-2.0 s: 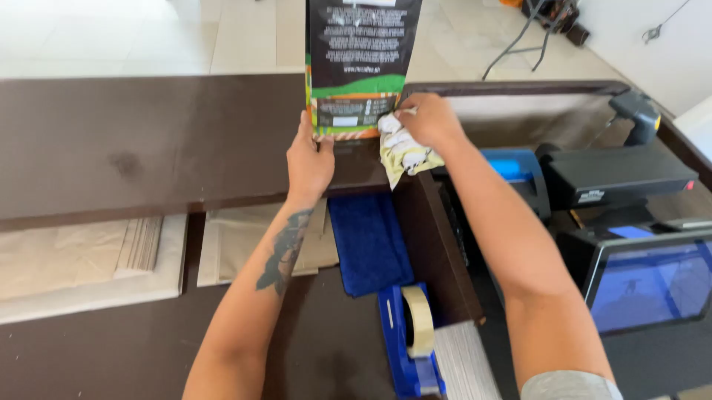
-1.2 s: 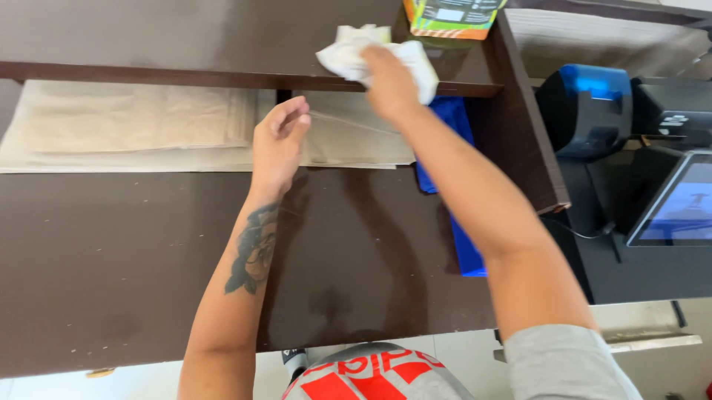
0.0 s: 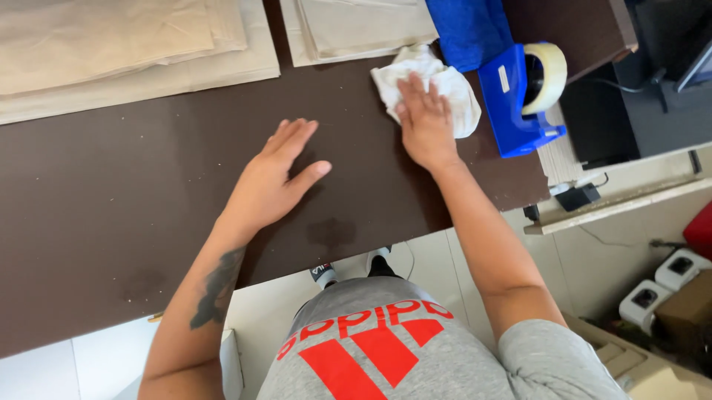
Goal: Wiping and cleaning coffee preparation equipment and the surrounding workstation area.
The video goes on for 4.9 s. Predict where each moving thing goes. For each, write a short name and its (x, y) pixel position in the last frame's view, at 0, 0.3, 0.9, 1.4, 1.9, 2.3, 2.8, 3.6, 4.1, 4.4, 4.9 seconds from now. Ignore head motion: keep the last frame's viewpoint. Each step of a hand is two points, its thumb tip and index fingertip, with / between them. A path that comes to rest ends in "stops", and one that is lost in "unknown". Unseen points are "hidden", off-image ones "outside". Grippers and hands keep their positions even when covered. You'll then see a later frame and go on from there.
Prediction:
white cloth with yellow trim: (426, 94) (390, 153) (445, 154) (467, 143) (461, 67) (493, 206) (436, 144) (329, 128) (401, 126) (424, 177) (373, 237)
left hand: (323, 167)/(310, 122) (402, 172)/(398, 121) (470, 218)/(463, 160) (457, 175)/(456, 145) (458, 140)/(465, 116) (457, 140)/(461, 122) (453, 184)/(446, 145) (348, 150)/(325, 121) (424, 150)/(406, 116) (446, 219)/(426, 170) (400, 286)/(370, 235)
right hand: (389, 117)/(384, 91) (363, 206)/(357, 177) (441, 207)/(427, 184) (487, 173)/(466, 158) (457, 98)/(447, 64) (516, 205)/(481, 186) (429, 190)/(413, 159) (326, 168)/(302, 138) (379, 172)/(373, 124) (408, 222)/(395, 178) (374, 282)/(344, 247)

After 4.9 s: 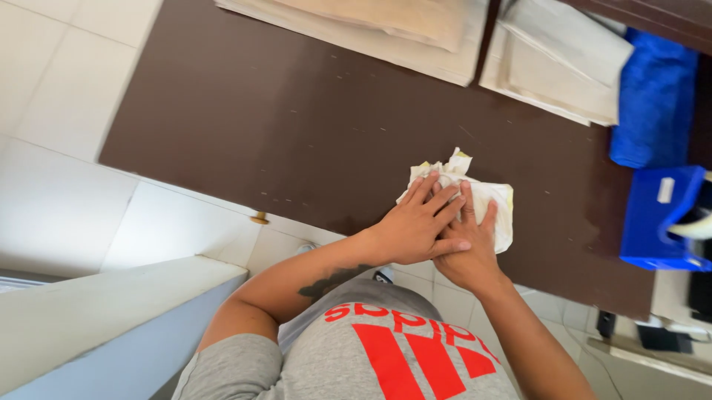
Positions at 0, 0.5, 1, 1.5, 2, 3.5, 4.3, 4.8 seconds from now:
white cloth with yellow trim: (461, 200) (343, 167) (381, 103) (401, 152) (481, 172) (540, 154) (588, 133) (583, 143)
left hand: (464, 248)/(460, 196) (351, 206)/(332, 163) (397, 131)/(392, 90) (406, 196)/(409, 148) (478, 224)/(491, 174) (497, 204)/(519, 179) (555, 173)/(575, 139) (552, 193)/(569, 143)
right hand: (432, 240)/(428, 196) (325, 216)/(305, 174) (342, 138)/(345, 100) (369, 179)/(371, 142) (442, 192)/(459, 161) (518, 174)/(528, 155) (538, 171)/(562, 139) (542, 165)/(567, 142)

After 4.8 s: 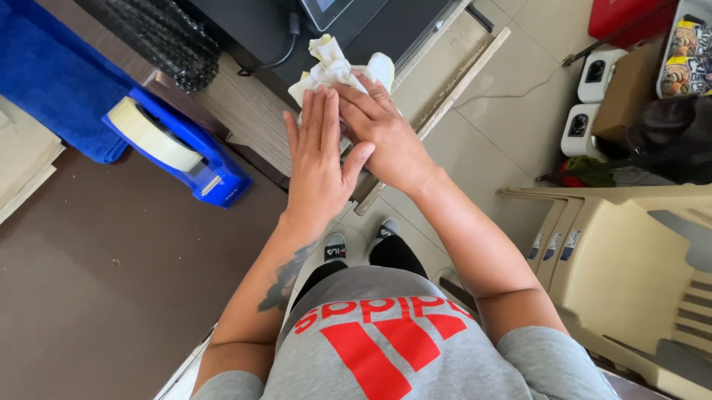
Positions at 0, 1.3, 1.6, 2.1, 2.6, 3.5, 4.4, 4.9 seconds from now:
white cloth with yellow trim: (339, 80) (251, 155) (226, 171) (313, 94) (306, 92) (219, 169) (247, 152) (152, 218)
left hand: (372, 147)/(330, 93) (277, 202)/(228, 170) (253, 217)/(202, 189) (359, 145)/(305, 109) (341, 146)/(289, 112) (250, 204)/(205, 187) (325, 190)/(272, 146) (208, 258)/(150, 216)
right hand: (339, 131)/(328, 94) (278, 193)/(238, 165) (259, 213)/(214, 189) (353, 139)/(311, 113) (334, 139)/(299, 112) (262, 212)/(214, 197) (288, 191)/(249, 169) (207, 259)/(170, 247)

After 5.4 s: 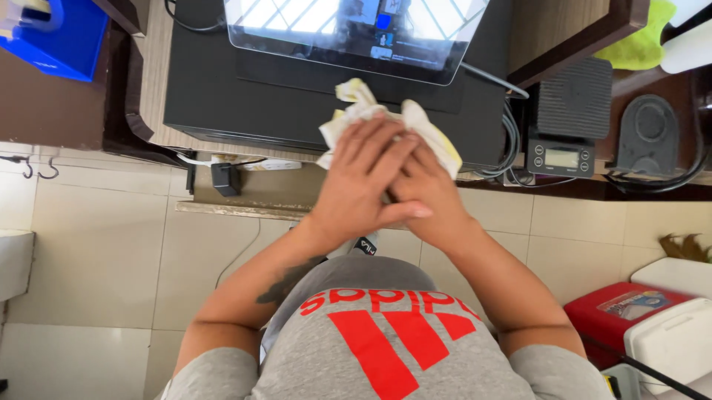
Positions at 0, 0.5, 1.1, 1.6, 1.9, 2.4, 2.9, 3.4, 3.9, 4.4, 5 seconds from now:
white cloth with yellow trim: (387, 131) (376, 127) (307, 123) (427, 138) (417, 134) (295, 123) (375, 133) (383, 177) (306, 180) (454, 219) (512, 82)
left hand: (430, 214)/(410, 137) (413, 213)/(395, 132) (344, 205)/(313, 130) (469, 226)/(453, 149) (451, 222)/(437, 146) (327, 201)/(295, 130) (414, 218)/(388, 141) (400, 238)/(406, 196) (295, 209)/(288, 181) (442, 221)/(453, 197) (437, 147)/(451, 126)
right hand: (383, 194)/(376, 159) (373, 186)/(366, 147) (294, 192)/(279, 150) (417, 199)/(410, 160) (407, 189)/(403, 151) (281, 191)/(263, 149) (375, 206)/(362, 172) (399, 228)/(389, 214) (293, 213)/(281, 199) (457, 226)/(449, 203) (512, 113)/(536, 74)

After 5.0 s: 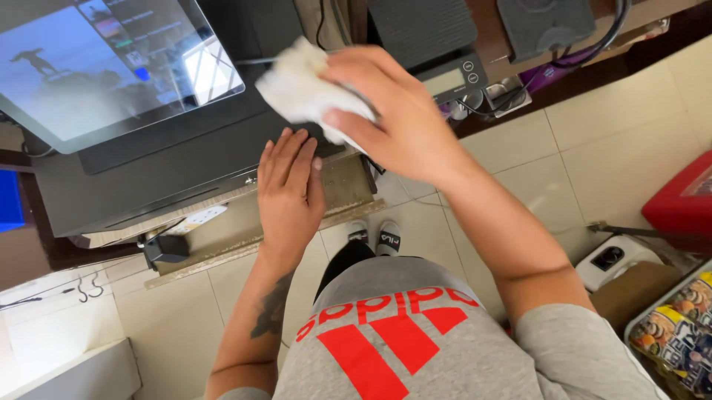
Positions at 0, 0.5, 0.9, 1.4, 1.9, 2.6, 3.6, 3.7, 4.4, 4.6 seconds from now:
white cloth with yellow trim: (311, 91) (362, 130) (328, 121) (406, 43) (347, 73) (476, 5) (423, 35) (384, 97) (448, 130) (383, 154)
left hand: (313, 163)/(313, 141) (310, 166)/(307, 135) (285, 141)/(332, 122) (371, 149)/(350, 116) (347, 144)/(329, 119) (382, 130)/(370, 111) (347, 151)/(344, 131) (340, 154)/(342, 133) (334, 155)/(340, 135) (334, 154)/(339, 137)
right hand: (331, 116)/(329, 74) (376, 160)/(361, 127) (349, 182)/(353, 132) (406, 83)/(384, 55) (362, 100)/(328, 90) (472, 44)/(448, 15) (436, 76)/(405, 48) (433, 141)/(391, 130) (486, 145)/(449, 148) (440, 171)/(400, 175)

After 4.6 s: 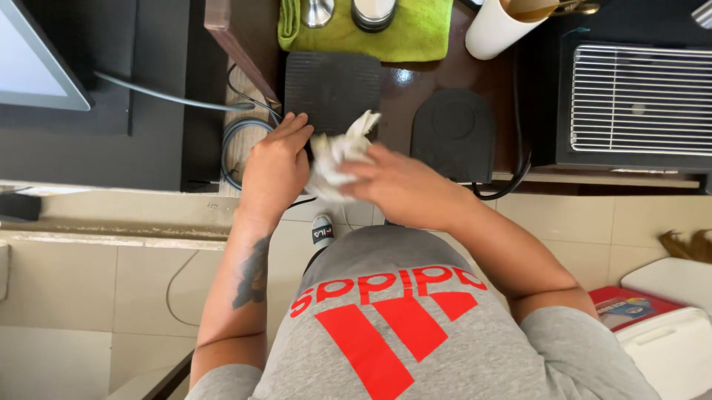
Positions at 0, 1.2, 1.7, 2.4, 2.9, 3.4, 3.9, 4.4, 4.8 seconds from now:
white cloth with yellow trim: (340, 161) (334, 74) outside outside outside outside outside outside outside
left hand: (297, 146)/(307, 131) (329, 141)/(322, 122) (225, 2)/outside outside outside outside outside outside outside
right hand: (390, 194)/(351, 186) (360, 112)/(329, 85) (247, 35)/outside outside outside outside outside outside outside

